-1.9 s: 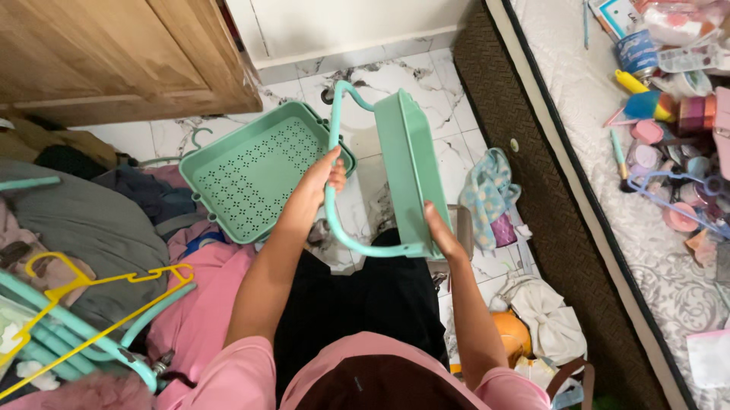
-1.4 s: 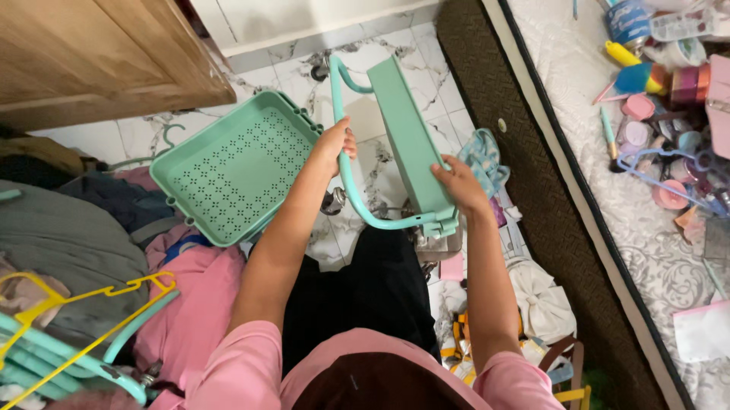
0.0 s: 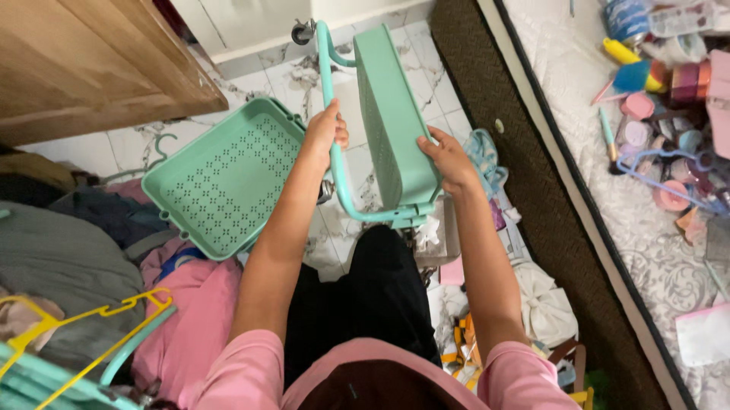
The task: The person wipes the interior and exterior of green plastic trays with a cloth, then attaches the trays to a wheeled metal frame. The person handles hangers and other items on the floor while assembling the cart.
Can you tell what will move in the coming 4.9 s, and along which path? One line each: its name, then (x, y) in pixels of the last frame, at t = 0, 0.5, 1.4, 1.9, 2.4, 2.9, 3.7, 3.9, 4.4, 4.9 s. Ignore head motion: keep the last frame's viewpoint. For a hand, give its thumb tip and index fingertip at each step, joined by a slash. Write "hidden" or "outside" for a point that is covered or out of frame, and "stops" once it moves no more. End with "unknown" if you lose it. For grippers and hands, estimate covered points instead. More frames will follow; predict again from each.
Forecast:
green perforated plastic tray: (395, 123) (371, 71) outside (374, 55) (379, 56) (359, 33) (346, 10) (336, 7) outside outside
teal metal frame with wheels: (331, 120) (311, 72) outside outside outside outside outside outside outside outside
left hand: (336, 100)/(336, 119) (315, 57)/(317, 77) outside outside outside/(333, 2) outside outside outside outside outside
right hand: (419, 138)/(416, 128) (393, 95)/(394, 86) (363, 7)/outside (418, 2)/(402, 15) outside outside outside outside outside outside

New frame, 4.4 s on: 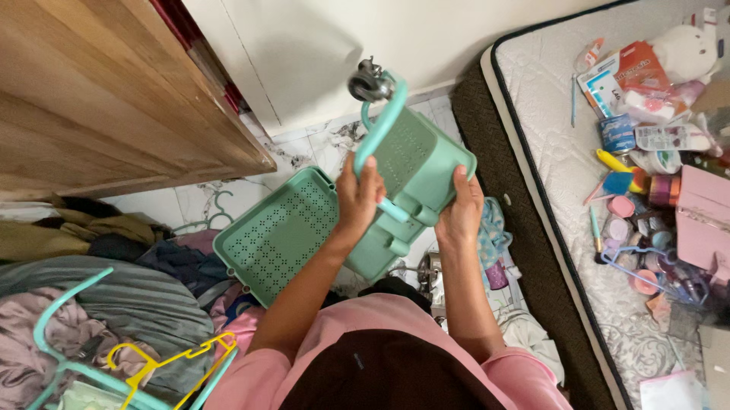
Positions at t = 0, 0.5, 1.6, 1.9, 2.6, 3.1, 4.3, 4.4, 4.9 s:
green perforated plastic tray: (408, 182) (400, 189) (395, 192) (403, 196) (387, 208) (401, 217) (383, 224) (366, 226) (294, 251)
teal metal frame with wheels: (381, 128) (389, 126) (377, 134) (387, 147) (375, 148) (393, 125) (394, 117) (368, 119) (284, 178)
left hand: (369, 158)/(375, 165) (380, 150)/(383, 153) (366, 158)/(368, 168) (380, 170)/(380, 176) (338, 152)/(345, 121) (240, 146)/(251, 133) (299, 223)/(314, 233) (277, 230)/(299, 233) (240, 297)/(250, 286)
right hand: (463, 168)/(452, 159) (457, 174)/(444, 165) (436, 185)/(430, 175) (438, 187)/(432, 177) (436, 187)/(426, 178) (490, 199)/(473, 198) (486, 169)/(469, 165) (467, 167)/(451, 166) (378, 173)/(364, 189)

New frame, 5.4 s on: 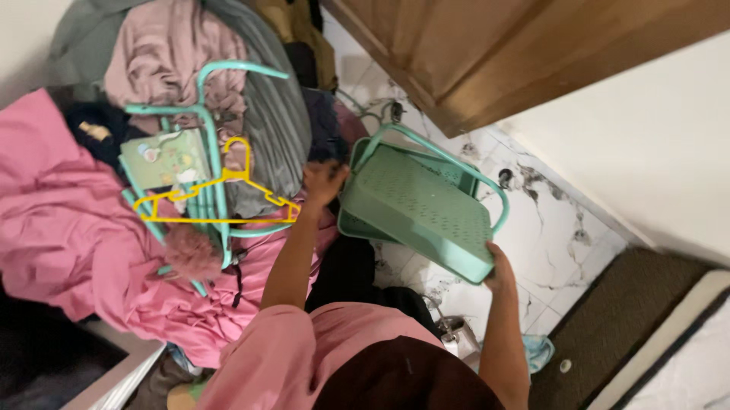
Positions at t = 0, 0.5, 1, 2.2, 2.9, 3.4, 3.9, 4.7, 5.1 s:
green perforated plastic tray: (417, 212) (424, 208) (434, 210) (415, 197) (466, 160) (466, 160) (466, 160) (466, 160) (473, 182)
teal metal frame with wheels: (445, 155) (448, 151) (454, 151) (430, 161) hidden hidden hidden hidden hidden
teal metal frame with wheels: (218, 182) (218, 182) (183, 106) outside outside (25, 286) (80, 162) (541, 216) (676, 322)
yellow plastic hanger: (226, 198) (226, 198) (226, 198) (224, 185) (265, 178) (320, 172) (365, 230) stops
left hand: (346, 173)/(335, 165) (253, 129)/(244, 109) (249, 118)/(240, 105) outside outside outside outside (438, 85)/(455, 79) (461, 158)/(453, 129)
right hand: (489, 243)/(480, 244) (490, 232)/(497, 233) (498, 230)/(500, 229) (450, 212)/(458, 206) (228, 258)/(218, 234) (309, 169)/(311, 168) (249, 176)/(262, 134) (599, 286)/(586, 290) (620, 364)/(593, 366)

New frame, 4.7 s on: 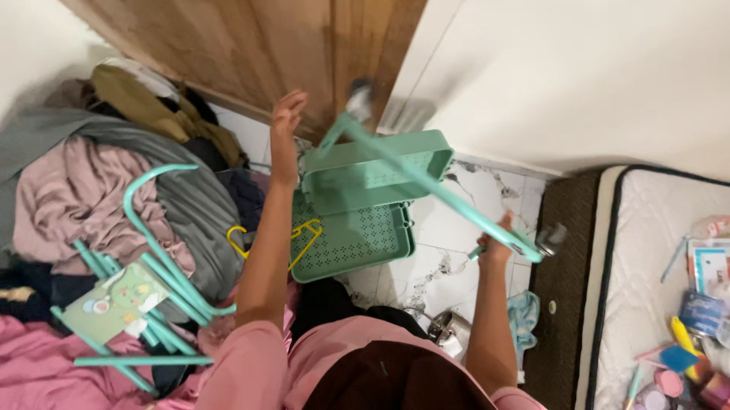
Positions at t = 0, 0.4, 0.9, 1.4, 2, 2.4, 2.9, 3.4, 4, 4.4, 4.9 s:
green perforated plastic tray: (376, 171) (384, 190) (405, 239) (396, 238) (410, 251) (424, 250) (426, 251) (427, 250) (430, 252) (417, 253) (407, 249)
teal metal frame with wheels: hidden hidden (404, 185) (405, 188) (439, 208) (453, 203) (456, 204) (458, 205) (460, 210) (451, 210) (458, 213)
teal metal frame with wheels: (436, 188) (573, 217) (507, 227) (436, 239) (430, 250) (460, 275) (446, 278) (456, 261) (454, 269) (427, 281) (398, 281)
left hand: (293, 125)/(305, 115) (359, 175)/(340, 155) (386, 277)/(389, 245) (374, 291)/(380, 276) (372, 266)/(351, 251) (386, 254)/(373, 248) (385, 247)/(378, 242) (388, 241)/(375, 240) (392, 244)/(378, 244) (367, 241)/(362, 240) (356, 230)/(343, 238)
right hand: (509, 219)/(503, 227) (561, 271)/(545, 286) (540, 262)/(531, 277) (496, 258)/(489, 270) (489, 266)/(483, 278) (513, 299)/(504, 310) (516, 280)/(505, 292) (522, 282)/(510, 292) (518, 271)/(509, 285) (501, 276)/(492, 285) (481, 287)/(475, 297)

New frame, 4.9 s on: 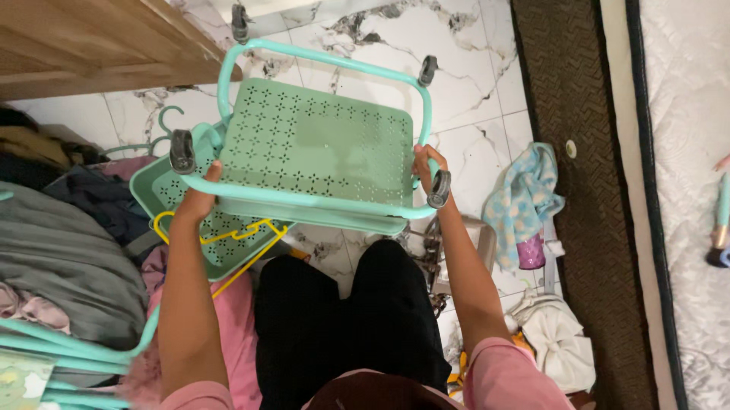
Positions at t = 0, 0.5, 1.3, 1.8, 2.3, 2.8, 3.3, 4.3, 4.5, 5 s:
green perforated plastic tray: (317, 150) (331, 168) (337, 165) (335, 172) (338, 178) (336, 174) (355, 174) (442, 122) (447, 119) (437, 114)
teal metal frame with wheels: (336, 60) (343, 78) (347, 72) (345, 84) (348, 92) (341, 91) (396, 96) (577, 124) (551, 146) hidden
teal metal frame with wheels: (310, 200) (327, 247) (332, 247) (341, 259) (348, 264) (344, 262) (383, 244) (401, 220) (395, 200) (385, 177)
left hand: (219, 166)/(221, 183) (241, 193)/(248, 197) (248, 165)/(253, 172) (239, 177)/(267, 177) (233, 182)/(262, 191) (252, 192)/(252, 192) (301, 194)/(300, 177) (497, 212)/(516, 168) (503, 209)/(524, 176) (391, 124)/(398, 105)
right hand: (418, 149)/(419, 167) (418, 181)/(418, 183) (424, 189)/(424, 186) (422, 189)/(424, 187) (421, 187)/(429, 187) (421, 180)/(430, 180) (365, 183)/(352, 164) (509, 183)/(523, 160) (501, 186)/(513, 165) (541, 175)/(548, 170)

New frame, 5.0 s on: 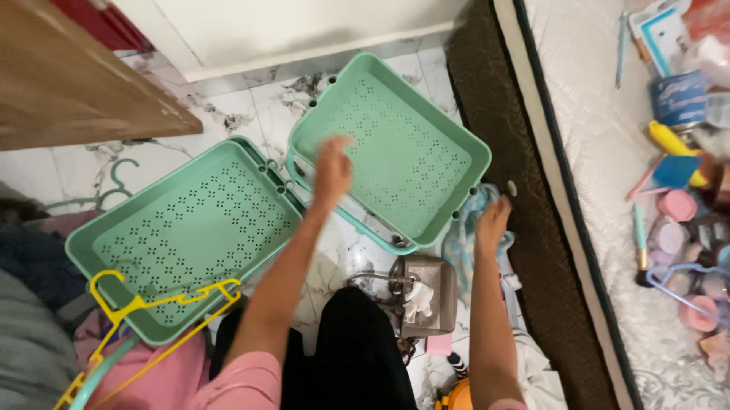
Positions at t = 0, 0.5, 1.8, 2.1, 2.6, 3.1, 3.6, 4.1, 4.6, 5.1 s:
green perforated plastic tray: (388, 150) (384, 129) (371, 120) (380, 120) (378, 128) (353, 119) stops
teal metal frame with wheels: hidden hidden (363, 73) (381, 73) (335, 74) (290, 76) stops
teal metal frame with wheels: (342, 212) (345, 195) hidden hidden (341, 205) (332, 198) stops
yellow plastic hanger: (139, 321) (139, 321) (139, 321) (139, 321) (139, 321) (139, 321) (39, 348) outside (71, 255) (139, 216)
blue polka-dot cloth: (468, 233) (468, 233) (448, 124) (364, 137) (405, 159) (415, 177) (346, 187) (302, 197) (136, 319) (194, 282)
left hand: (346, 161)/(351, 143) (316, 78)/(304, 75) (307, 115)/(298, 111) (308, 116)/(299, 112) (318, 122)/(303, 117) (143, 221)/(84, 226) outside outside outside outside
right hand: (492, 203)/(498, 198) (470, 148)/(473, 158) (412, 119)/(425, 106) (330, 179)/(323, 161) (349, 182)/(344, 164) (422, 171)/(429, 162) (343, 196)/(350, 180) (312, 185)/(317, 175) (75, 310)/(81, 284) (155, 236)/(175, 242)

